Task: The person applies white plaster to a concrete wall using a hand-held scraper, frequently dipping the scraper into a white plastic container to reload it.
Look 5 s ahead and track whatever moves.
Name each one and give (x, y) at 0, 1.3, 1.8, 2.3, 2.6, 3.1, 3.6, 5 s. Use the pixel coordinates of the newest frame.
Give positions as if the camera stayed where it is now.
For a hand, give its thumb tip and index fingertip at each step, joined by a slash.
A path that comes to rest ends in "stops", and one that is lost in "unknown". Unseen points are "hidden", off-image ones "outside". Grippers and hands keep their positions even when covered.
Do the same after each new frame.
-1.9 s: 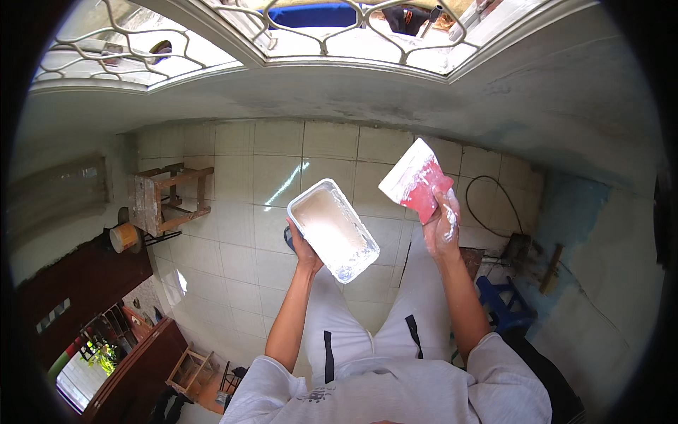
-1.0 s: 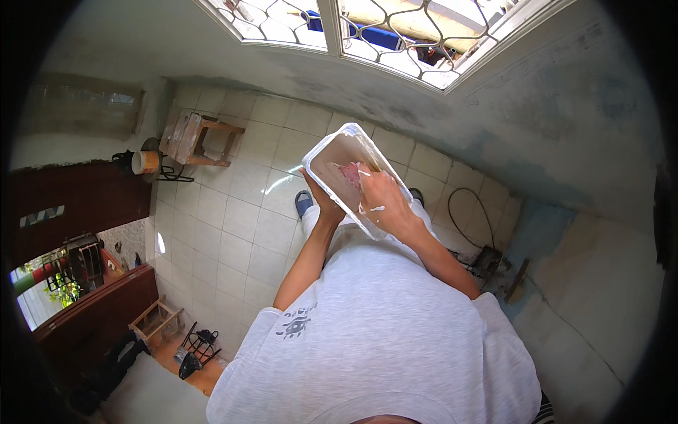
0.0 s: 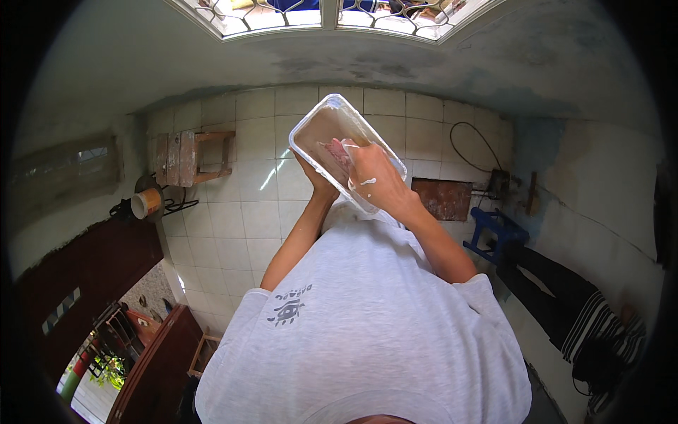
white rectangular plastic plaster container: (346, 155) (366, 138) (362, 138) (364, 144) (365, 147) (371, 147) (365, 149) (417, 144)
red plaster scraper: (338, 154) (368, 140) (359, 144) (366, 139) (368, 142) (370, 147) (366, 147) (439, 141)
left hand: (301, 152)/(321, 134) (315, 136)/(338, 116) (311, 135)/(342, 118) (314, 138)/(342, 126) (317, 140)/(345, 127) (317, 142)/(344, 126) (332, 143)/(348, 133) (376, 140)/(397, 122)
right hand: (359, 165)/(349, 147) (382, 148)/(372, 131) (381, 155)/(371, 139) (379, 157)/(373, 146) (387, 157)/(381, 143) (384, 163)/(379, 150) (384, 163)/(376, 148) (449, 155)/(443, 142)

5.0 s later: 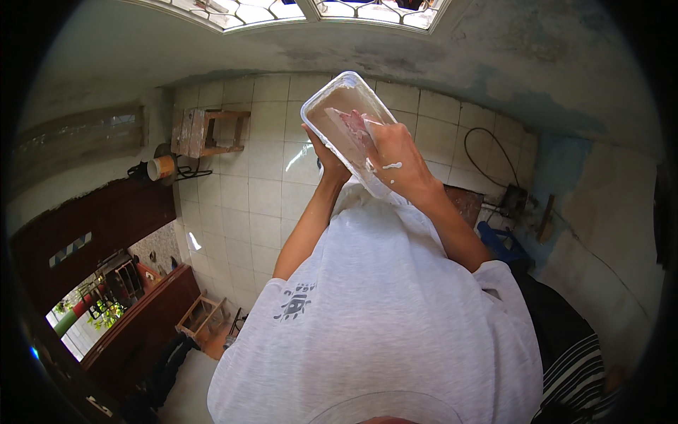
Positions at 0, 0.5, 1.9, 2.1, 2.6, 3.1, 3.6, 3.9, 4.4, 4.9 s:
white rectangular plastic plaster container: (356, 135) (361, 138) (360, 144) (372, 143) (362, 143) (365, 137) (371, 136) (357, 140) (374, 138) (358, 133)
red plaster scraper: (353, 130) (347, 138) (345, 137) (356, 132) (361, 132) (371, 131) (365, 135) (358, 124) (356, 135) (376, 118)
left hand: (307, 129)/(336, 112) (307, 132)/(338, 115) (311, 137)/(340, 116) (314, 136)/(342, 114) (323, 134)/(342, 118) (316, 135)/(346, 114) (316, 136)/(344, 113) (316, 135)/(343, 114) (317, 133)/(348, 117) (313, 129)/(347, 107)
right hand: (364, 145)/(359, 131) (367, 149)/(362, 136) (368, 151)/(363, 134) (370, 150)/(368, 134) (372, 152)/(370, 136) (383, 147)/(384, 136) (378, 150)/(380, 145) (375, 146)/(379, 142) (376, 146)/(369, 133) (387, 140)/(386, 128)

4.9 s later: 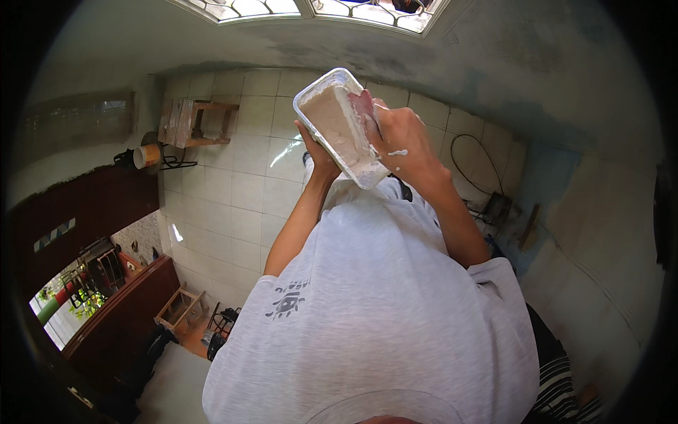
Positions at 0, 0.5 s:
red plaster scraper: (361, 113) (349, 132)

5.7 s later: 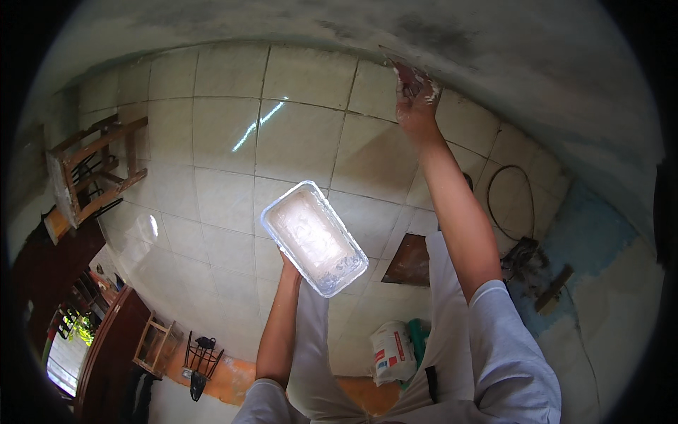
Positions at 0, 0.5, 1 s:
red plaster scraper: (409, 74) (387, 59) (410, 77)
right hand: (424, 73)/(418, 68) (400, 53)/(392, 50) (433, 85)/(426, 75)

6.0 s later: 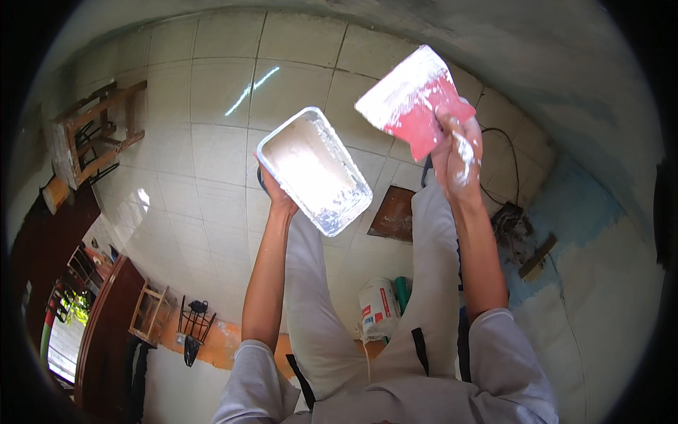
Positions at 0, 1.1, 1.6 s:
white rectangular plastic plaster container: (315, 171) (340, 184) (321, 194)
red plaster scraper: (415, 102) (339, 201) (330, 221)
left hand: (257, 159)/(289, 141) (270, 174)/(307, 151) (272, 183)/(300, 167)
right hand: (444, 113)/(440, 100) (362, 214)/(354, 184) (350, 226)/(350, 204)

